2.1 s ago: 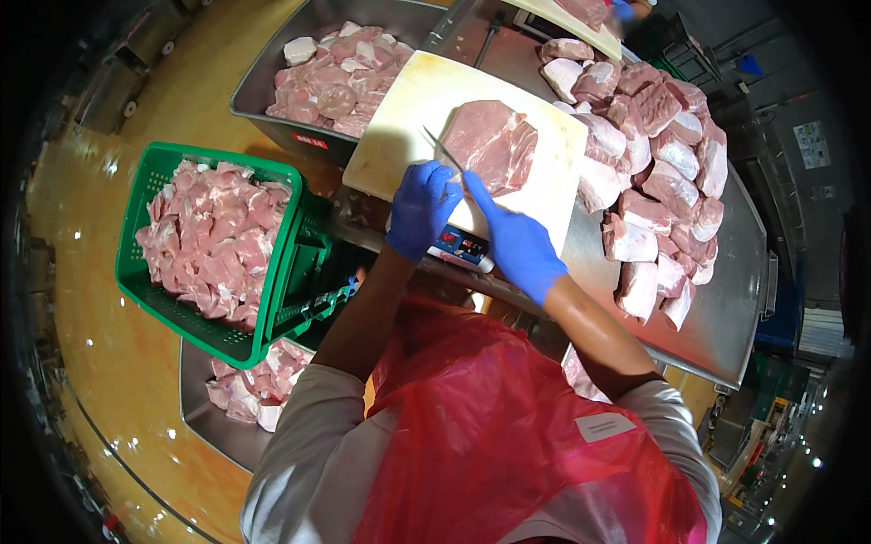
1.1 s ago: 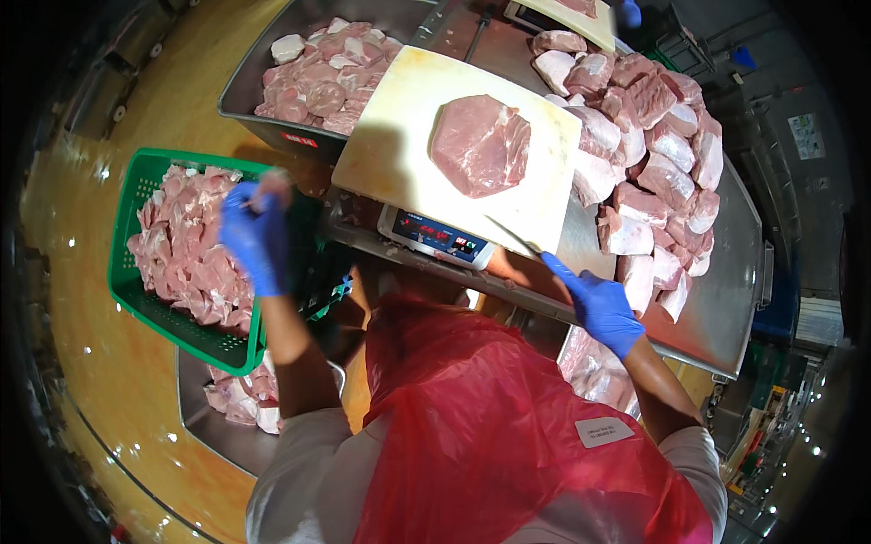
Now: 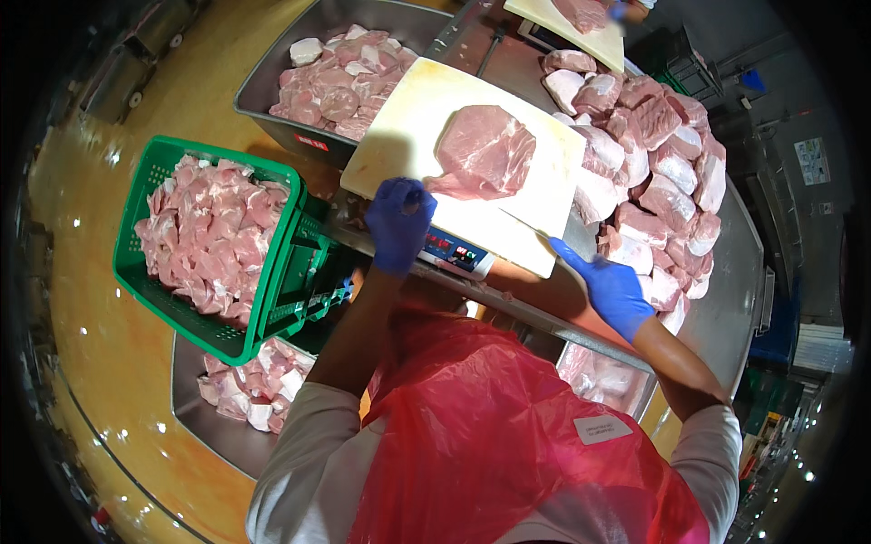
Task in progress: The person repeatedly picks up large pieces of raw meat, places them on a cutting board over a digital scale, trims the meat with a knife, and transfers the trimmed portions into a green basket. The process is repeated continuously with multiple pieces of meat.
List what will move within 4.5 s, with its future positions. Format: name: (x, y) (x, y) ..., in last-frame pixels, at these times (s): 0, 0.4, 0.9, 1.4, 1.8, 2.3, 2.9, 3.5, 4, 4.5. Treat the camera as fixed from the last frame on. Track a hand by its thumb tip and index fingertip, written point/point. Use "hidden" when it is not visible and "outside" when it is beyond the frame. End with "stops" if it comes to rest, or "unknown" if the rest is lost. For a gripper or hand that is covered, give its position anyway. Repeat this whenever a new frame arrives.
long knife with black handle: (547, 238) (494, 204) (529, 227) (571, 184) (578, 220) (471, 159) (564, 194) (462, 254) (487, 165) (576, 253)
rounded chunk of raw pork: (486, 151) (486, 151) (486, 151) (486, 151) (491, 155) (520, 168) stops
thin strip of pork: (446, 186) (458, 191) (396, 194) hidden hidden hidden hidden hidden hidden hidden
small pork trimming: hidden hidden hidden hidden hidden hidden (550, 150) (264, 188) hidden hidden
left hand: (431, 197)/(421, 186) (460, 197)/(444, 203) (384, 199)/(376, 203) (337, 87)/(329, 74) (444, 158)/(439, 155) (480, 198)/(472, 200) (527, 230)/(530, 209) (234, 175)/(236, 177) (502, 207)/(483, 202) (484, 192)/(469, 186)
right hand: (590, 272)/(552, 239) (541, 247)/(502, 208) (577, 262)/(540, 230) (561, 223)/(583, 177) (564, 256)/(585, 210) (499, 218)/(483, 167) (570, 249)/(575, 204) (512, 289)/(480, 245) (517, 217)/(503, 169) (598, 297)/(582, 256)

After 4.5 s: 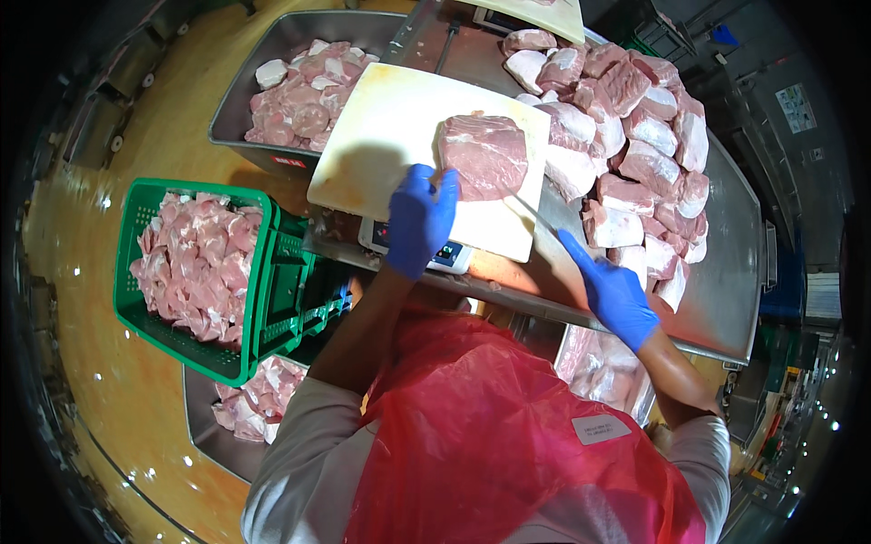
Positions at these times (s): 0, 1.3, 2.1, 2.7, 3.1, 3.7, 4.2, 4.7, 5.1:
long knife with black handle: (554, 233) (560, 159) (474, 156) (453, 193) (534, 202) (535, 137) (554, 134) (628, 317) (624, 375)
rounded chunk of raw pork: (483, 156) (483, 156) (483, 156) (483, 156) (483, 156) (461, 158) (461, 140) hidden hidden
left hand: (450, 185)/(434, 181) (346, 101)/(344, 83) (455, 167)/(444, 163) (429, 169)/(412, 133) (177, 227)/(166, 229) (439, 152)/(430, 148) (406, 131)/(429, 124) (587, 186)/(588, 168) (596, 242)/(599, 202)
right hand: (585, 275)/(559, 235) (545, 195)/(572, 147) (473, 195)/(489, 141) (480, 256)/(461, 190) (531, 233)/(540, 180) (525, 158)/(552, 119) (537, 157)/(573, 118) (613, 325)/(640, 313) (615, 377)/(637, 375)

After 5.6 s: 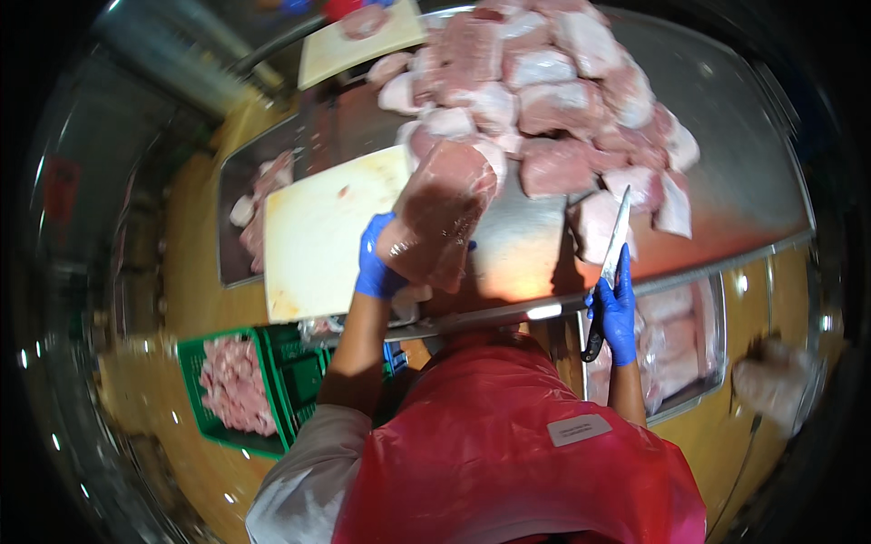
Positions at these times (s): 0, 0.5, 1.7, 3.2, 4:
long knife with black handle: (610, 265) (485, 224) (324, 270) (372, 300) (417, 284)
long chunk of raw pork loin: (438, 212) (295, 242) (294, 274) stops
thick end slice of pork: hidden hidden hidden (308, 285) (237, 353)
left hand: (429, 249)/(424, 227) (315, 270)/(283, 256) (308, 275)/(305, 274) (304, 291)/(304, 301) (235, 367)/(233, 363)
right hand: (598, 280)/(623, 249) (490, 258)/(491, 207) (336, 288)/(316, 248) (431, 319)/(378, 298) (473, 297)/(412, 284)

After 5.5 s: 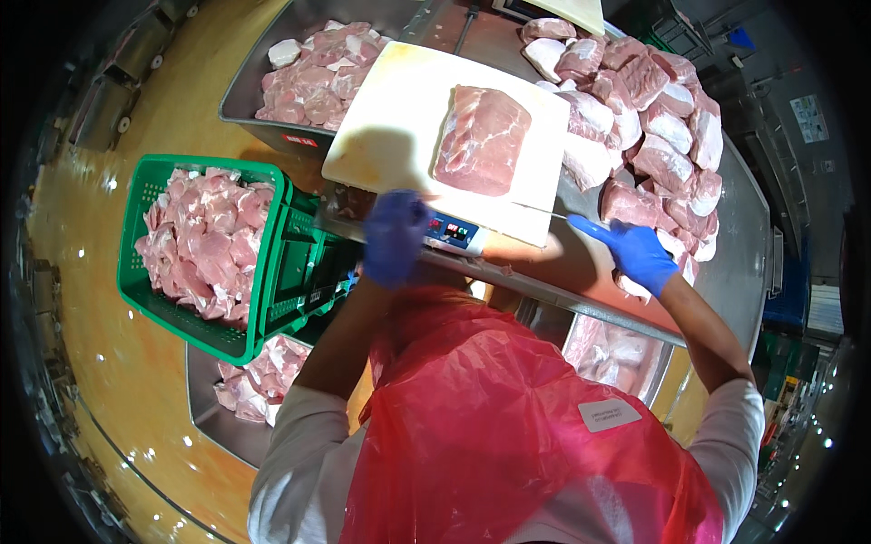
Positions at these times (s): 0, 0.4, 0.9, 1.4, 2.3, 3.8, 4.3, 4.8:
long knife with black handle: (563, 218) (467, 157) (512, 234) (436, 151) (526, 228) (509, 179) (490, 194) (574, 217)
small pork trimming: hidden hidden (464, 185) (442, 189) (398, 182) hidden hidden hidden
left hand: (419, 206)/(416, 201) (363, 177)/(355, 154) (428, 168)/(425, 167) (448, 186)/(437, 186) (400, 185)/(395, 177) (449, 171)/(432, 162) (419, 173)/(408, 178) (193, 231)/(183, 223)
right hand: (617, 246)/(578, 221) (486, 222)/(482, 158) (555, 294)/(524, 244) (467, 208)/(445, 154) (580, 276)/(543, 234) (530, 228)/(521, 178) (533, 238)/(500, 194) (574, 255)/(582, 218)

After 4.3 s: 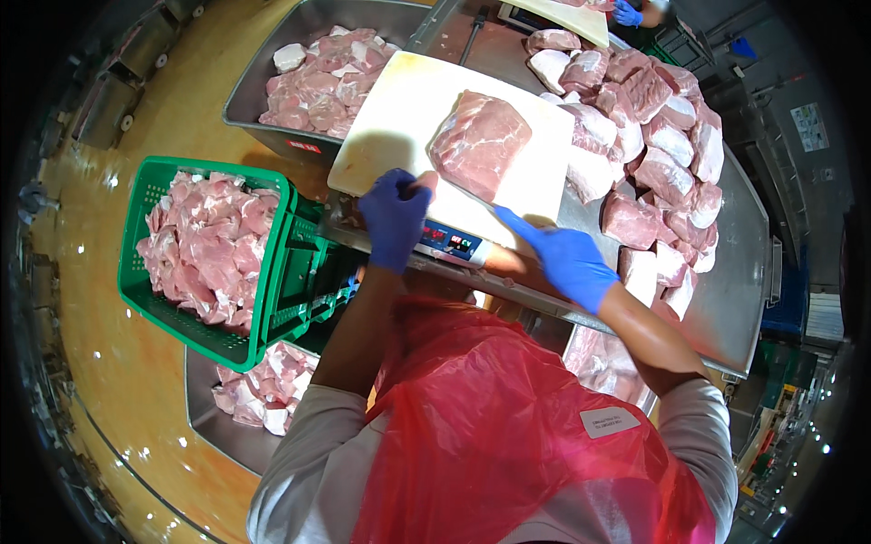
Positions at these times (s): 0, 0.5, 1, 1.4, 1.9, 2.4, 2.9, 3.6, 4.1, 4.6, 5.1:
long knife with black handle: (493, 208) (575, 231) (568, 177) (468, 156) (527, 233) (429, 144) (575, 238) (601, 188) (540, 201) (504, 159) (431, 162)
long chunk of raw pork loin: (480, 144) (480, 144) (489, 140) (489, 142) (489, 142) (489, 142) (489, 142) (480, 146) (455, 153) (463, 135) (464, 134)
left hand: (423, 186)/(411, 191) (195, 240)/(185, 231) (462, 167)/(483, 118) (451, 168)/(439, 178) (426, 179)/(419, 186) (443, 189)/(429, 196) (240, 212)/(231, 218) (517, 177)/(519, 140) (438, 203)/(416, 160) (429, 169)/(413, 140) (432, 179)/(428, 171)
right hand: (535, 252)/(503, 209) (575, 268)/(584, 232) (573, 215)/(577, 171) (488, 196)/(476, 149) (577, 282)/(538, 236) (463, 200)/(440, 144) (588, 288)/(584, 241) (591, 226)/(612, 180) (547, 239)/(549, 193) (518, 198)/(512, 148) (477, 213)/(443, 166)

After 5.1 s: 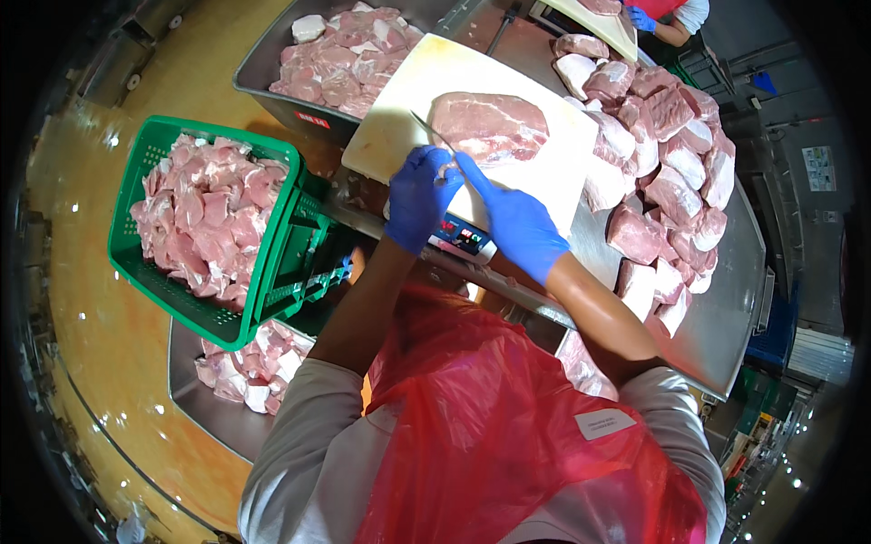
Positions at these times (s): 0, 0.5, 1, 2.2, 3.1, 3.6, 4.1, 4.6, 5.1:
long knife with black handle: (453, 152) (545, 205) (482, 184) (475, 201) (475, 153) (527, 171) (496, 201) (544, 242) (569, 212)
long chunk of raw pork loin: (490, 128) (501, 147) (514, 149) stops
left hand: (452, 169)/(449, 161) (491, 206)/(486, 190) (483, 219)/(483, 199) (440, 147)/(433, 152) (457, 185)/(453, 179) (494, 193)/(481, 168) (476, 201)/(470, 190) (425, 162)/(422, 157) (389, 176)/(391, 167)
right hand: (493, 209)/(465, 157) (583, 259)/(555, 208) (537, 220)/(497, 187) (498, 261)/(488, 201) (494, 226)/(488, 162) (532, 240)/(537, 177) (534, 261)/(510, 205) (583, 293)/(556, 247) (571, 261)/(582, 216)

